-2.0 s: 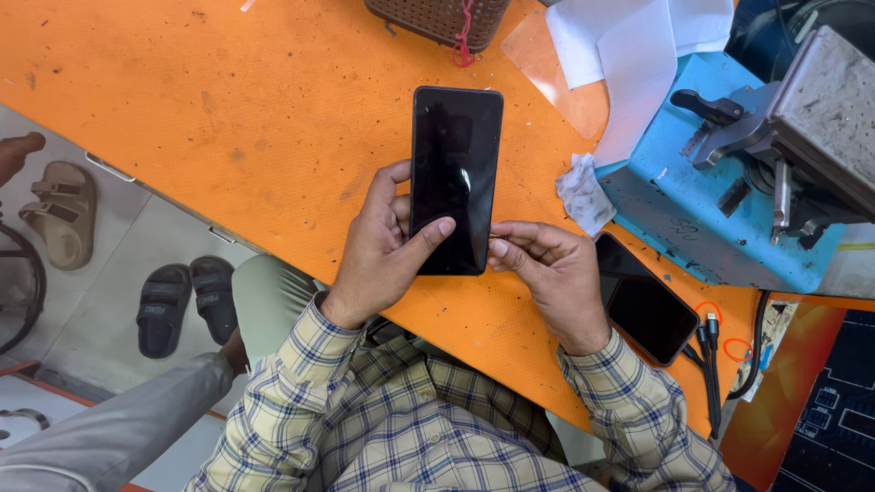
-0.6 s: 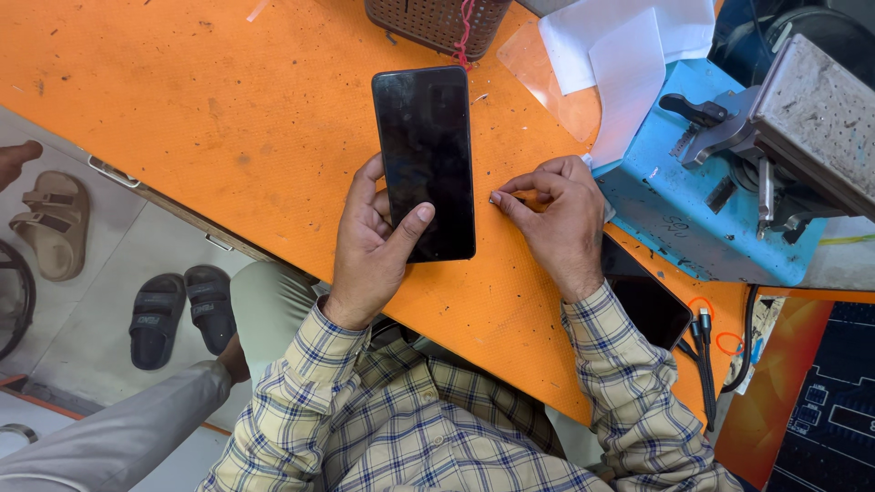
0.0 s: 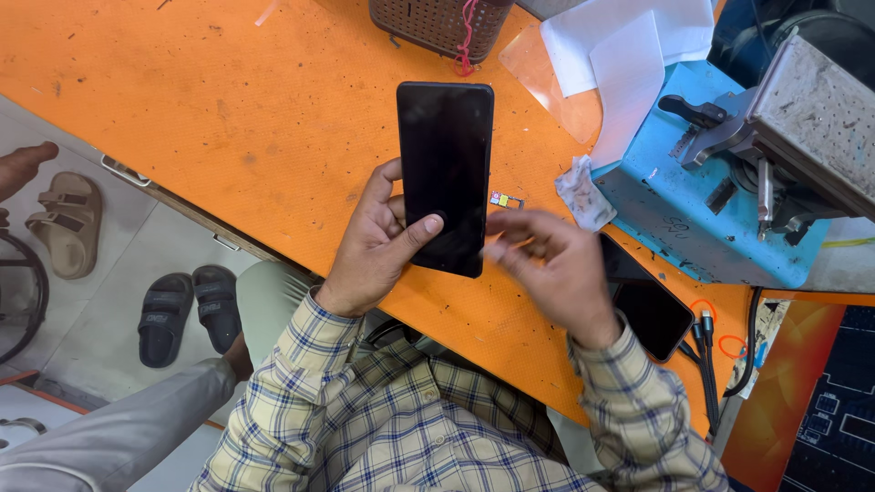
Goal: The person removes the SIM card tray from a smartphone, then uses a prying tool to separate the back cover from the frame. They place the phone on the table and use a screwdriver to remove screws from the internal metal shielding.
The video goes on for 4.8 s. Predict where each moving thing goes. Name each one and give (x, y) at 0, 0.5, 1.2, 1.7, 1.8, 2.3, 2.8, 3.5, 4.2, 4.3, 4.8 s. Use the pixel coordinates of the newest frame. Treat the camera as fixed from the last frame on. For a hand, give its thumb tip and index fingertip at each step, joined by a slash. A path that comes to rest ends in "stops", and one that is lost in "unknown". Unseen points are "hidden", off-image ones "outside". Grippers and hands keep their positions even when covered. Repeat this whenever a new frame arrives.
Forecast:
black smartphone: (446, 178) (438, 196) (448, 201) (451, 203) (452, 205) (479, 211) (491, 230) (526, 261) (510, 253) (512, 255) (480, 237)
thin metal prying blade: (722, 195) (722, 195) (722, 195) (722, 195) (722, 195) (722, 195) (722, 195) (722, 195) (722, 195) (722, 195) (553, 282)
left hand: (435, 218)/(424, 162) (465, 190)/(383, 105) (492, 202)/(405, 115) (481, 187)/(407, 121) (481, 188)/(408, 116) (493, 187)/(444, 120) (520, 232)/(474, 140) (543, 312)/(559, 210) (531, 286)/(532, 200) (534, 285)/(531, 202) (522, 265)/(464, 186)
right hand: (491, 249)/(489, 224) (494, 268)/(487, 249) (503, 264)/(497, 255) (503, 261)/(502, 254) (504, 261)/(503, 254) (520, 217)/(521, 191) (551, 210)/(547, 182) (586, 278)/(573, 252) (688, 221)/(741, 198) (694, 216)/(735, 198) (568, 291)/(573, 283)

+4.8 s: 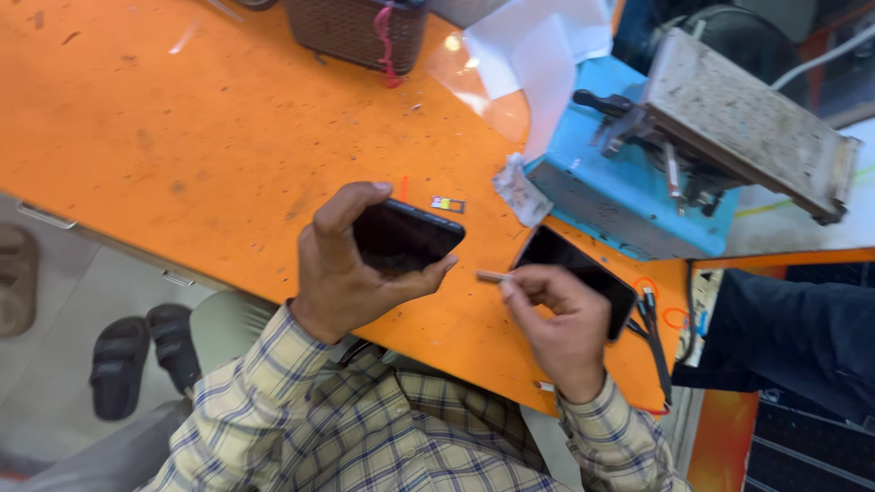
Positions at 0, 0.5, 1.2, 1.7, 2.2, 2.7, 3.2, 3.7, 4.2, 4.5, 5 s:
black smartphone: (403, 239) (402, 240) (409, 244) (429, 254) (430, 256) (435, 258) (435, 263) (413, 271) (422, 275) (423, 279) (426, 288)
thin metal prying blade: (494, 277) (464, 300) (501, 257) (491, 252) (492, 252) (490, 252) (500, 268) (471, 307) hidden hidden hidden
left hand: (452, 263)/(376, 192) (443, 255)/(405, 197) (454, 261)/(416, 212) (463, 268)/(437, 227) (462, 270)/(439, 234) (464, 266)/(453, 240) (468, 285)/(436, 224) (448, 313)/(460, 233) (451, 321)/(463, 242) (451, 324)/(465, 249) (449, 337)/(476, 265)
right hand: (506, 285)/(511, 277) (470, 309)/(473, 297) (502, 256)/(493, 248) (493, 257)/(499, 240) (493, 254)/(495, 237) (491, 250)/(499, 240) (508, 274)/(503, 256) (484, 310)/(483, 272) (499, 313)/(498, 271) (499, 310)/(500, 271) (503, 294)/(508, 291)

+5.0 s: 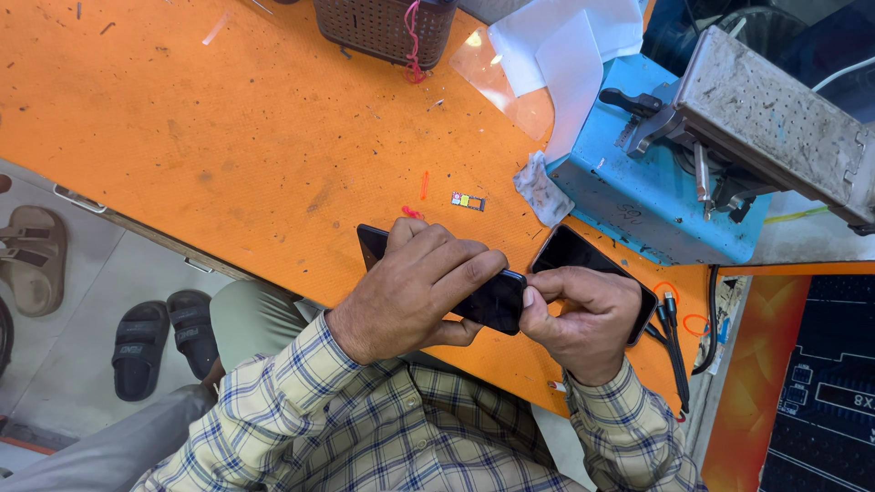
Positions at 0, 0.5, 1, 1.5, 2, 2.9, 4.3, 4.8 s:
black smartphone: (448, 280) (447, 284) (439, 282) (429, 257) (427, 253) (431, 249) (423, 234) (430, 235)
thin metal prying blade: hidden hidden hidden (486, 293) (479, 291) (489, 255) (484, 215) (498, 209)
left hand: (470, 330)/(501, 258) (471, 325)/(497, 262) (466, 325)/(474, 251) (443, 282)/(411, 209) (457, 273)/(417, 215) (464, 256)/(438, 222) (485, 245)/(449, 191) (475, 244)/(457, 188)
right hand: (527, 289)/(532, 286) (560, 288)/(526, 278) (511, 323)/(501, 268) (515, 289)/(509, 249) (486, 303)/(500, 280) (496, 259)/(502, 240) (488, 218)/(495, 203) (505, 218)/(512, 205)

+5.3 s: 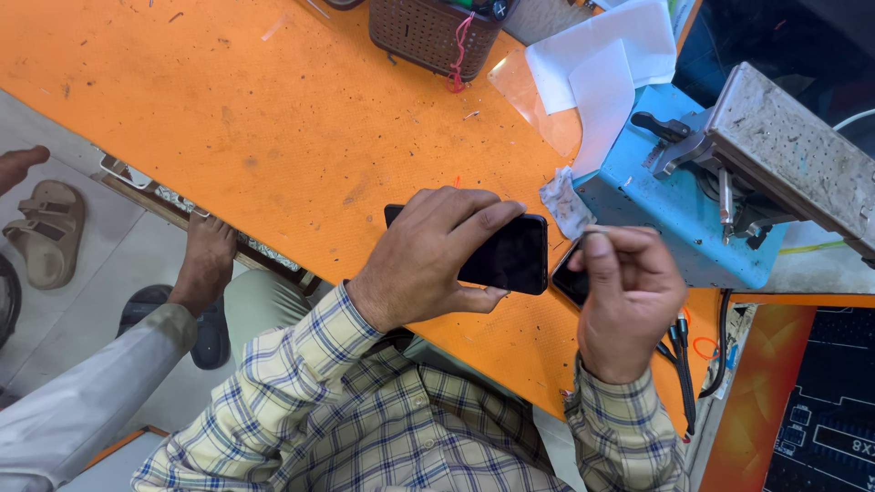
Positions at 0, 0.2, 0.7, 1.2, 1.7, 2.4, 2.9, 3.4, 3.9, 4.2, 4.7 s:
black smartphone: (472, 249) (469, 254) (460, 271) (456, 274) (454, 273) (456, 268) (440, 254) (451, 257) (442, 211) (449, 221) (448, 223)
thin metal prying blade: (588, 230) (566, 264) (556, 284) (549, 291) (547, 287) (545, 278) (521, 301) stops
left hand: (497, 300)/(516, 208) (487, 308)/(521, 222) (486, 296)/(514, 267) (493, 305)/(506, 259) (485, 288)/(506, 259) (488, 284)/(510, 253) (436, 317)/(494, 258) (430, 304)/(430, 181) (476, 238)/(387, 134) (484, 250)/(393, 136) (474, 242)/(394, 142)
right hand: (595, 239)/(597, 237) (574, 271)/(570, 263) (563, 291)/(563, 278) (553, 298)/(557, 285) (549, 292)/(552, 281) (552, 284)/(552, 272) (546, 300)/(539, 275) (493, 279)/(477, 257) (479, 297)/(486, 254) (499, 290)/(498, 266) (499, 293)/(499, 268)

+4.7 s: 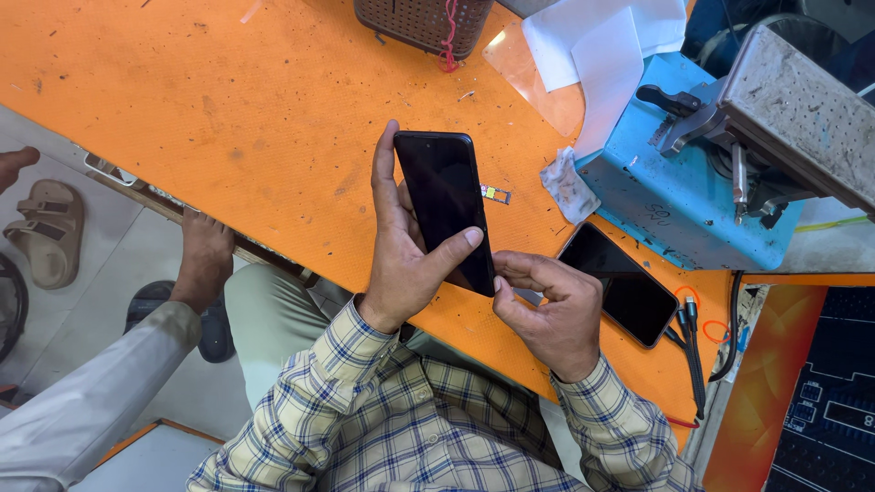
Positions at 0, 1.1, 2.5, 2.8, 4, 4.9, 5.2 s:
black smartphone: (446, 212) (443, 211) (463, 213) (466, 214) (479, 212) (503, 230) (493, 228)
left hand: (474, 231)/(386, 129) (482, 267)/(395, 126) (502, 266)/(412, 126) (503, 264)/(411, 125) (509, 262)/(428, 126) (484, 276)/(491, 159) (480, 273)/(483, 158)
right hand: (501, 282)/(501, 256) (485, 276)/(489, 238) (509, 237)/(512, 209) (511, 238)/(516, 211) (520, 226)/(528, 198) (572, 225)/(566, 202) (572, 240)/(561, 208)

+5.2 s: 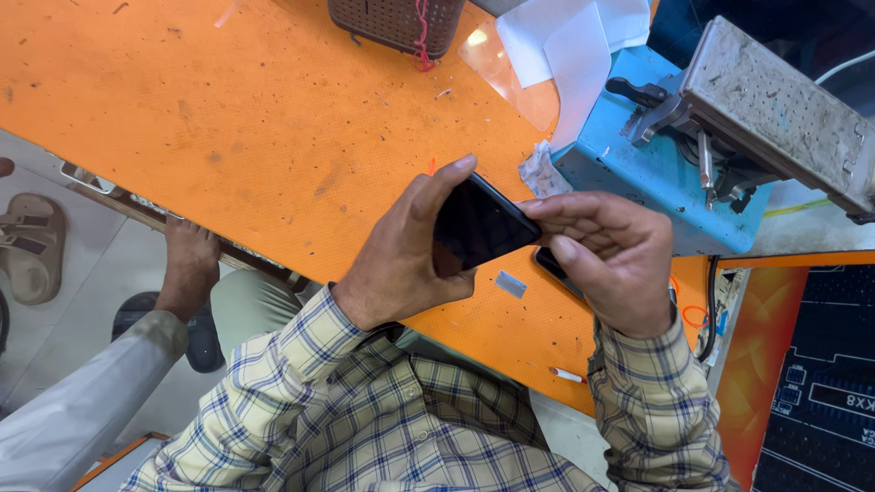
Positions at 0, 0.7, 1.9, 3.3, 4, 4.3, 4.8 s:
black smartphone: (479, 227) (421, 203) (452, 244) (487, 242) (461, 245) (462, 243) (488, 268)
thin metal prying blade: (510, 284) (511, 284) (532, 237) (548, 235) (570, 250) (539, 273) (493, 306)
left hand: (467, 272)/(465, 158) (460, 249)/(374, 121) (477, 267)/(418, 194) (479, 251)/(456, 206) (474, 265)/(425, 182) (457, 281)/(456, 173) (454, 297)/(526, 211)
right hand: (556, 237)/(545, 206) (507, 297)/(530, 287) (538, 246)/(540, 230) (546, 239)/(555, 223) (558, 256)/(547, 237) (493, 302)/(485, 287) (552, 297)/(549, 256)

